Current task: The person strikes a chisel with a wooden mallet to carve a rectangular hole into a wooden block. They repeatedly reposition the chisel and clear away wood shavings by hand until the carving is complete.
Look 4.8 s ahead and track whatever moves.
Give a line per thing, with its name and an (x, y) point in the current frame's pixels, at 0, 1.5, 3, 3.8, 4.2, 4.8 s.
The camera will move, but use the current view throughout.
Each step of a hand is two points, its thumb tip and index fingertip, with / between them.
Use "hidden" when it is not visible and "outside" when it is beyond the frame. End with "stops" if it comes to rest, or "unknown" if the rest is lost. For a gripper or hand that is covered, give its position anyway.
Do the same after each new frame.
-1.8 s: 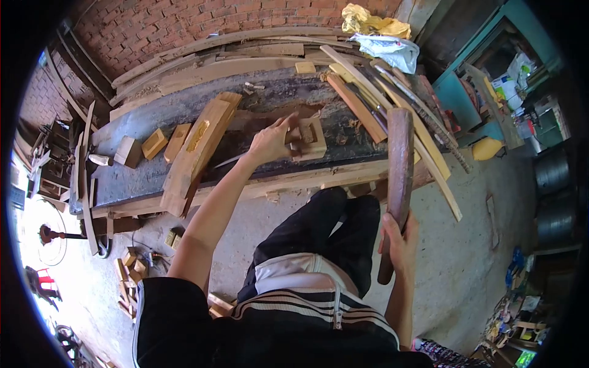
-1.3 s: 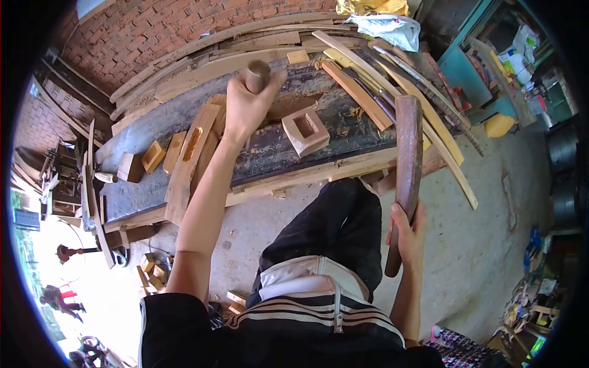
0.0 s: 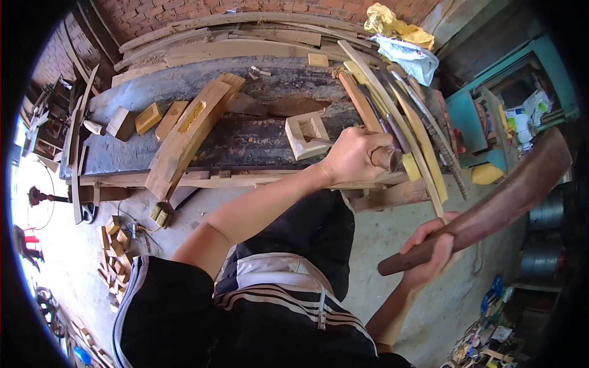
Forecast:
dark wooden mallet: (483, 216) (474, 205) (401, 190) (386, 163) (411, 192) (408, 198)
wooden-handled chisel: (364, 152) (359, 148) (335, 102) (349, 142) (302, 74) (327, 81)
left hand: (383, 158)/(386, 151) (385, 155)/(377, 149) (374, 97)/(362, 102) (374, 149)/(375, 139) (328, 40)/(317, 62) (361, 62)/(345, 66)
right hand: (448, 232)/(448, 213) (428, 223)/(431, 200) (380, 217)/(380, 208) (367, 206)/(383, 187) (393, 216)/(392, 204) (391, 219)/(390, 211)

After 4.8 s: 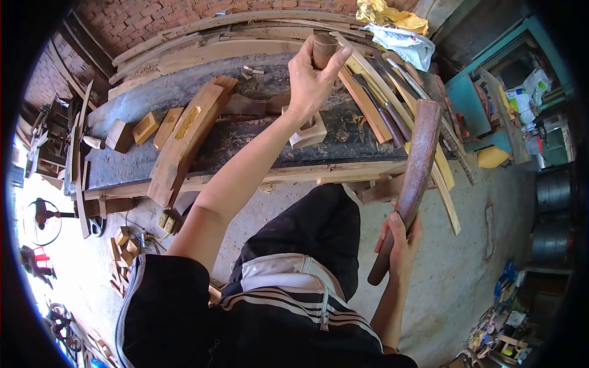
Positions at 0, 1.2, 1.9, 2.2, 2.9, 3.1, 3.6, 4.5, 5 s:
dark wooden mallet: (412, 189) (416, 106) (398, 186) (398, 194) (479, 186) (394, 159) (398, 168) (410, 173) (410, 143)
wooden-handled chisel: (317, 74) (352, 101) (324, 95) (309, 85) (348, 132) (340, 140) (340, 138) (309, 84) (347, 128)
left hand: (350, 50)/(335, 56) (397, 99)/(388, 78) (368, 89)/(351, 89) (345, 57)/(322, 76) (380, 133)/(374, 122) (374, 147)/(375, 134) (371, 141)/(366, 133) (340, 66)/(330, 76) (379, 131)/(374, 120)
right hand: (395, 212)/(394, 203) (409, 123)/(410, 115) (385, 214)/(385, 207) (388, 215)/(385, 212) (454, 203)/(447, 178) (387, 206)/(399, 186) (373, 212)/(385, 193) (394, 204)/(392, 193) (391, 187)/(400, 167)

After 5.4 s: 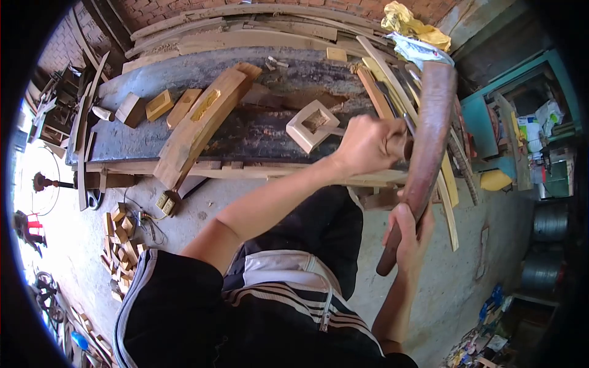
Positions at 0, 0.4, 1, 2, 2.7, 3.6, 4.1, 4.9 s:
dark wooden mallet: (423, 170) (424, 192) (441, 178) (428, 187) (484, 189) (420, 182) (393, 193) (378, 152)
wooden-handled chisel: (370, 141) (342, 78) (364, 101) (358, 89) (373, 122) (359, 94) (290, 110) (276, 135)
left hand: (396, 150)/(398, 136) (380, 61)/(357, 76) (398, 97)/(392, 89) (397, 77)/(378, 91) (400, 124)/(392, 122) (393, 92)/(376, 99) (318, 133)/(339, 110) (327, 145)/(322, 104)
right hand: (403, 205)/(404, 192) (406, 218)/(404, 209) (421, 207)/(419, 197) (410, 216)/(408, 205) (444, 213)/(442, 196) (398, 215)/(404, 203) (385, 211)/(390, 209) (539, 297)/(568, 246)

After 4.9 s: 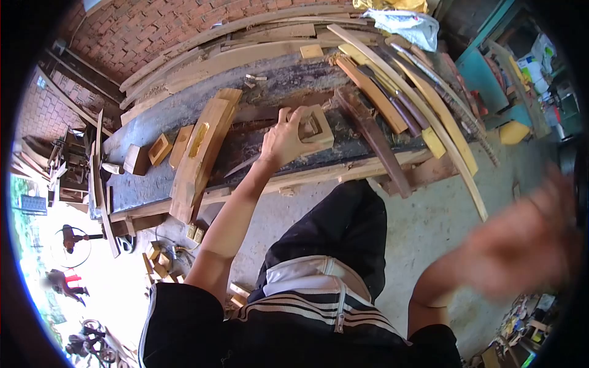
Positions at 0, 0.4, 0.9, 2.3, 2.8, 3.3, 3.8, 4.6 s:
dark wooden mallet: (375, 138) (375, 138) (375, 138) (375, 138) (375, 138) (373, 135) (374, 145) (442, 182)
wooden-handled chisel: (267, 152) (271, 155) (270, 156) (270, 154) (267, 167) (262, 157) (272, 135) (301, 92)
pale wooden block with rectangular hole: (311, 130) (313, 130) (313, 130) (312, 130) (312, 139) (314, 145) (309, 135) (309, 135)
left hand: (319, 148)/(303, 108) (318, 147)/(304, 108) (319, 143)/(303, 105) (317, 148)/(302, 105) (313, 159)/(296, 119) (308, 161)/(302, 116) (307, 139)/(279, 113) (345, 68)/(337, 76)

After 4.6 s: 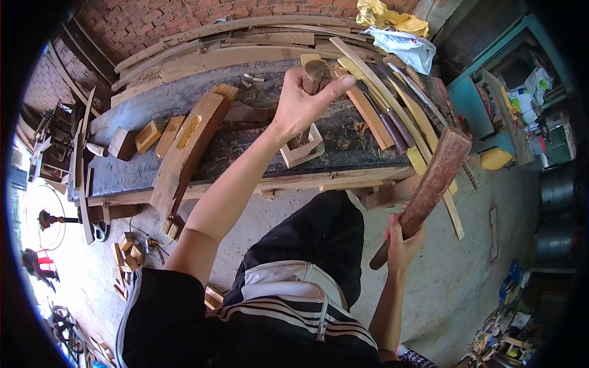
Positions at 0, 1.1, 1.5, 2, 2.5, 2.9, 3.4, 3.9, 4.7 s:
dark wooden mallet: (425, 196) (406, 147) (416, 175) (423, 192) (408, 181) (424, 134) (420, 64) (413, 166) (429, 148)
wooden-handled chisel: (306, 97) (350, 137) (352, 142) (299, 87) (296, 84) (321, 80) (325, 85) (351, 142) (331, 104)
left hand: (352, 80)/(342, 87) (380, 137)/(381, 123) (384, 148)/(381, 139) (328, 57)/(313, 79) (324, 53)/(314, 71) (350, 69)/(339, 76) (352, 74)/(346, 75) (380, 147)/(382, 131) (356, 102)/(352, 97)
right hand: (393, 214)/(404, 205) (396, 181)/(420, 161) (390, 199)/(414, 183) (398, 212)/(413, 199) (386, 202)/(397, 196) (408, 161)/(411, 147) (386, 93)/(405, 86) (397, 188)/(400, 181) (407, 172)/(409, 163)

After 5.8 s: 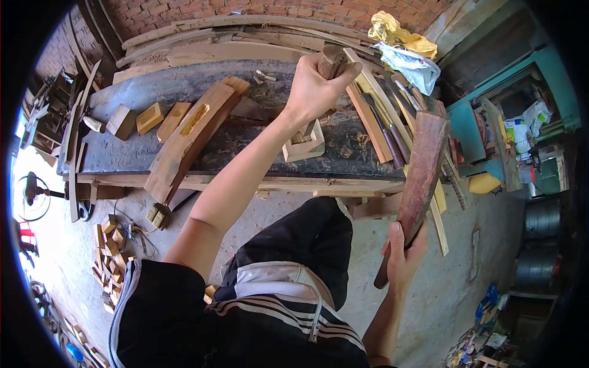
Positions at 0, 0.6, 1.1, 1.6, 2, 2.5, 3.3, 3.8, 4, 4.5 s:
dark wooden mallet: (415, 198) (469, 169) (444, 166) (424, 197) (409, 201) (441, 151) (405, 190) (405, 201) (425, 182) (456, 165)
wooden-handled chisel: (319, 87) (353, 122) (361, 148) (321, 83) (316, 93) (350, 132) (323, 87) (318, 99) (332, 105) (355, 143)
left hand: (358, 68)/(339, 84) (384, 127)/(377, 121) (387, 156)/(391, 145) (357, 64)/(343, 78) (352, 77)/(340, 89) (377, 142)/(377, 130) (351, 68)/(346, 71) (354, 78)/(342, 90) (369, 94)/(355, 98) (379, 149)/(376, 134)
right hand: (395, 223)/(403, 218) (428, 191)/(432, 172) (435, 196)/(440, 182) (412, 216)/(407, 208) (398, 218)/(393, 212) (398, 181)/(413, 160) (391, 213)/(396, 204) (391, 220)/(392, 214) (401, 211)/(403, 201) (416, 192)/(422, 176)

